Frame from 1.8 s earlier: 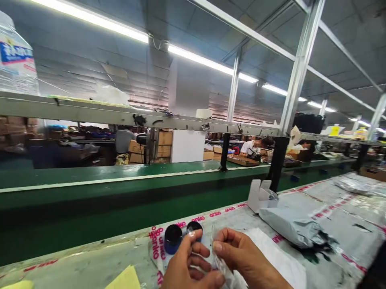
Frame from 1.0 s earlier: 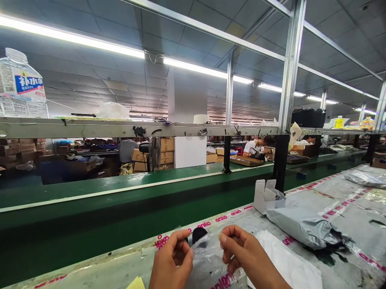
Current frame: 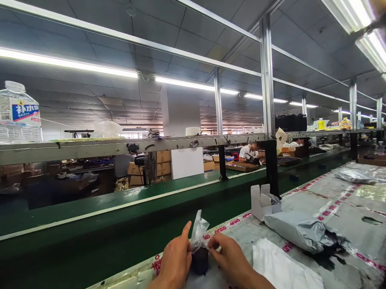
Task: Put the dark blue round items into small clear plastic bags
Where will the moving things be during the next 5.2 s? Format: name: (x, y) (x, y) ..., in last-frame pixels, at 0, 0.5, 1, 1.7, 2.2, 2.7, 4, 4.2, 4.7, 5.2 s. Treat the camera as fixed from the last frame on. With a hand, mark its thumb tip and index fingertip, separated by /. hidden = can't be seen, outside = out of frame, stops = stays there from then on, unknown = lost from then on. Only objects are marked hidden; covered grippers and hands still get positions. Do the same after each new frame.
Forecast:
dark blue round item: (200, 260) (200, 260) (201, 261) (200, 253) (201, 257) (204, 260) (239, 252) stops
small clear plastic bag: (199, 233) (200, 237) (204, 245) (197, 241) (200, 242) (204, 250) (239, 248) (238, 248) (241, 249) (241, 250)
left hand: (183, 256)/(189, 223) (182, 254)/(188, 223) (181, 256)/(193, 228) (181, 259)/(190, 227) (183, 262)/(193, 230) (183, 260)/(197, 235) (211, 229)/(206, 215) (208, 229)/(203, 216) (205, 239)/(200, 226) (205, 248)/(203, 234)
right hand: (214, 251)/(208, 251) (216, 256)/(208, 256) (218, 266)/(210, 269) (212, 240)/(205, 241) (217, 249)/(210, 252) (217, 265)/(211, 264) (240, 217)/(236, 216) (237, 222)/(236, 224) (242, 235)/(244, 236) outside

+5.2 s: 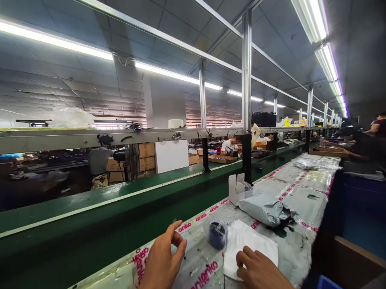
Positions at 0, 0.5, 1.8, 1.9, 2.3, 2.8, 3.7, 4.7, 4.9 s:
small clear plastic bag: hidden (239, 254) (175, 244) (166, 232) (153, 229) (157, 242) (156, 244) (161, 249) (161, 251)
left hand: (184, 237)/(183, 224) (183, 240)/(183, 229) (164, 235)/(160, 221) (155, 234)/(152, 221) (136, 241)/(143, 222) (140, 268)/(151, 237) (138, 268)/(139, 229) (142, 275)/(145, 233) (142, 273)/(142, 231)
right hand: (244, 278)/(241, 281) (238, 251)/(240, 257) (177, 229)/(180, 232) (174, 225)/(176, 227) (165, 228)/(162, 230) (175, 254)/(170, 258) (175, 256)/(169, 260) (180, 261)/(172, 264) (176, 270)/(170, 271)

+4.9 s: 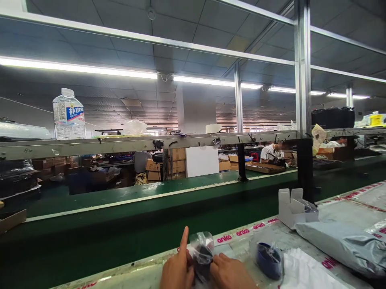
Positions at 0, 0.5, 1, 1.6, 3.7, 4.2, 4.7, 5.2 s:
dark blue round item: (203, 263) (206, 252) (211, 266) (210, 275) outside (239, 287) (234, 285) (229, 281)
small clear plastic bag: (202, 254) (207, 253) (210, 267) (209, 273) (238, 286) (238, 284) (230, 280) (226, 274)
left hand: (185, 268)/(184, 228) (192, 241)/(187, 217) (198, 247)/(192, 230) (207, 251)/(201, 233) outside/(224, 271) outside/(227, 268) outside/(219, 260) outside/(210, 250)
right hand: (219, 279)/(212, 278) (224, 236)/(221, 242) (228, 246)/(224, 249) (225, 285)/(223, 276) unknown

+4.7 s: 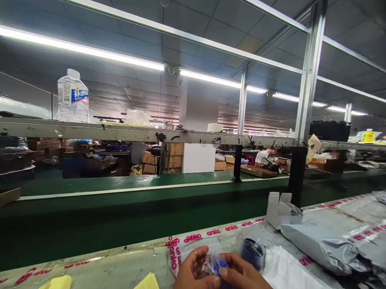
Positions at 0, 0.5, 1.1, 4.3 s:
dark blue round item: (220, 271) (216, 267) (201, 256) (209, 266)
small clear plastic bag: (216, 267) (213, 262) (203, 258) (210, 268)
left hand: (216, 281)/(207, 249) (215, 278)/(199, 240) (197, 255)/(202, 237) (192, 245)/(191, 246)
right hand: (222, 267)/(216, 263) (221, 249)/(212, 256) (210, 260)/(213, 263) (217, 245)/(228, 255)

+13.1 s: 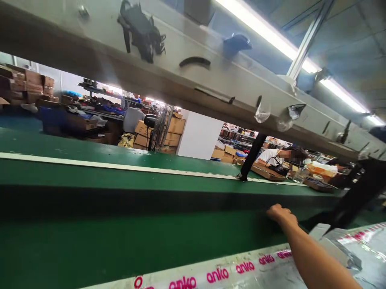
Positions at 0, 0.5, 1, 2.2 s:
dark blue round item: hidden (243, 229) outside hidden

